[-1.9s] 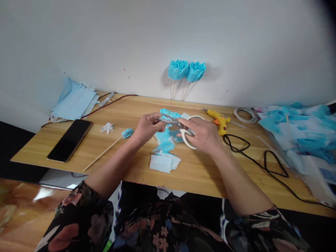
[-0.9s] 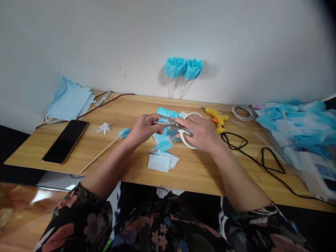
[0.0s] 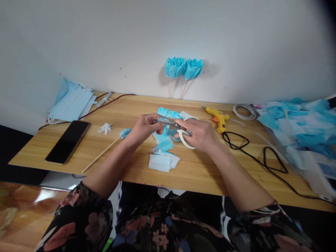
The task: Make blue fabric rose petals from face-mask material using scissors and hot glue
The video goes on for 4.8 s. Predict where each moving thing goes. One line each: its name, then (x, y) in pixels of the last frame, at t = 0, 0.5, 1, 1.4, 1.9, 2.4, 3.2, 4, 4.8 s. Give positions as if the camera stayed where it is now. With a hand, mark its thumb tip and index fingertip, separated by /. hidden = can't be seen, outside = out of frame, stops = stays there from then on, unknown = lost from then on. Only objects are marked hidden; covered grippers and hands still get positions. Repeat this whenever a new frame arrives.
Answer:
white-handled scissors: (180, 127) (185, 124) (189, 116) (187, 119) (190, 117) (188, 118) (190, 116) (181, 127) (179, 126)
blue fabric petal: (163, 121) (163, 120) (170, 123) (172, 127) (172, 125) (173, 125) (169, 119) (164, 120) (165, 121)
left hand: (167, 125)/(163, 128) (168, 120)/(161, 126) (173, 127)/(169, 128) (176, 131)/(172, 131) (174, 124)/(168, 128) (174, 126)/(169, 130) (170, 121)/(164, 127) (166, 119)/(163, 124) (165, 118)/(161, 123)
right hand: (175, 133)/(172, 122) (178, 132)/(172, 119) (180, 124)/(178, 113) (175, 128)/(177, 117) (177, 125)/(179, 114) (175, 129)/(178, 116) (178, 123)/(180, 112) (176, 131)/(172, 119) (176, 129)/(173, 119)

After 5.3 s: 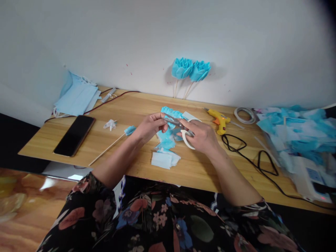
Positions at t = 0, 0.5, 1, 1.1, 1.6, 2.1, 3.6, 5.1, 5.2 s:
white-handled scissors: (183, 127) (183, 127) (187, 127) (191, 123) (189, 125) (186, 126) (192, 120) (184, 127) (184, 127)
blue fabric petal: (170, 122) (170, 122) (170, 119) (170, 118) (170, 118) (170, 118) (175, 126) (169, 120) (169, 120)
left hand: (170, 119)/(166, 123) (170, 119)/(166, 124) (171, 118)/(165, 122) (171, 118)/(166, 122) (171, 118)/(166, 122) (170, 119)/(167, 121) (177, 129)/(170, 133) (167, 124)/(166, 125) (167, 124)/(166, 124)
right hand: (178, 132)/(177, 121) (179, 131)/(178, 121) (179, 134)/(178, 119) (182, 131)/(181, 116) (180, 130)/(181, 117) (181, 130)/(179, 121) (181, 129)/(181, 115) (179, 130)/(178, 119) (179, 130)/(178, 119)

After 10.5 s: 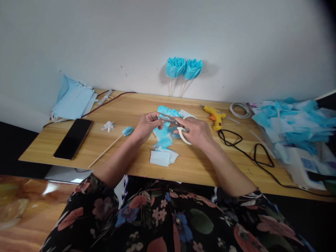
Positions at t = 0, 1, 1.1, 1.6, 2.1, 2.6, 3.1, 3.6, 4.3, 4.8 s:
white-handled scissors: (179, 125) (182, 122) (181, 123) (179, 124) (179, 126) (186, 119) (185, 120) (185, 119) (179, 125) (178, 125)
blue fabric petal: (164, 118) (163, 115) (163, 116) (163, 118) (164, 119) (169, 123) (172, 127) (172, 126) (165, 118) (165, 119)
left hand: (166, 121)/(162, 122) (165, 118)/(160, 121) (165, 119)/(160, 121) (165, 123)/(163, 122) (166, 122)/(162, 122) (172, 126)/(166, 127) (174, 131)/(170, 132) (174, 128)/(168, 130) (164, 123)/(163, 124) (165, 123)/(163, 124)

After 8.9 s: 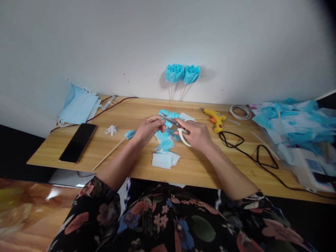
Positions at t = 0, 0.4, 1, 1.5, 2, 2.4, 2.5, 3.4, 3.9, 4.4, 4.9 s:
white-handled scissors: (180, 126) (180, 126) (182, 127) (179, 127) (179, 127) (190, 118) (187, 120) (184, 122) (181, 126) (180, 126) (183, 124)
blue fabric petal: (167, 120) (167, 120) (167, 119) (165, 118) (164, 120) (166, 123) (169, 125) (163, 133) stops
left hand: (167, 120)/(164, 124) (168, 120)/(164, 125) (167, 120)/(166, 124) (166, 120)/(165, 120) (166, 121)/(164, 123) (168, 120)/(166, 123) (170, 122)/(167, 124) (159, 113)/(159, 114) (167, 121)/(168, 119) (163, 120)/(165, 122) (108, 100)/(105, 103)
right hand: (175, 132)/(173, 120) (174, 133)/(173, 120) (176, 134)/(171, 122) (172, 136)/(171, 122) (173, 133)/(173, 120) (179, 127)/(181, 113) (176, 130)/(178, 114) (183, 127)/(178, 115) (182, 129)/(173, 120) (181, 130)/(172, 121) (183, 126)/(176, 116)

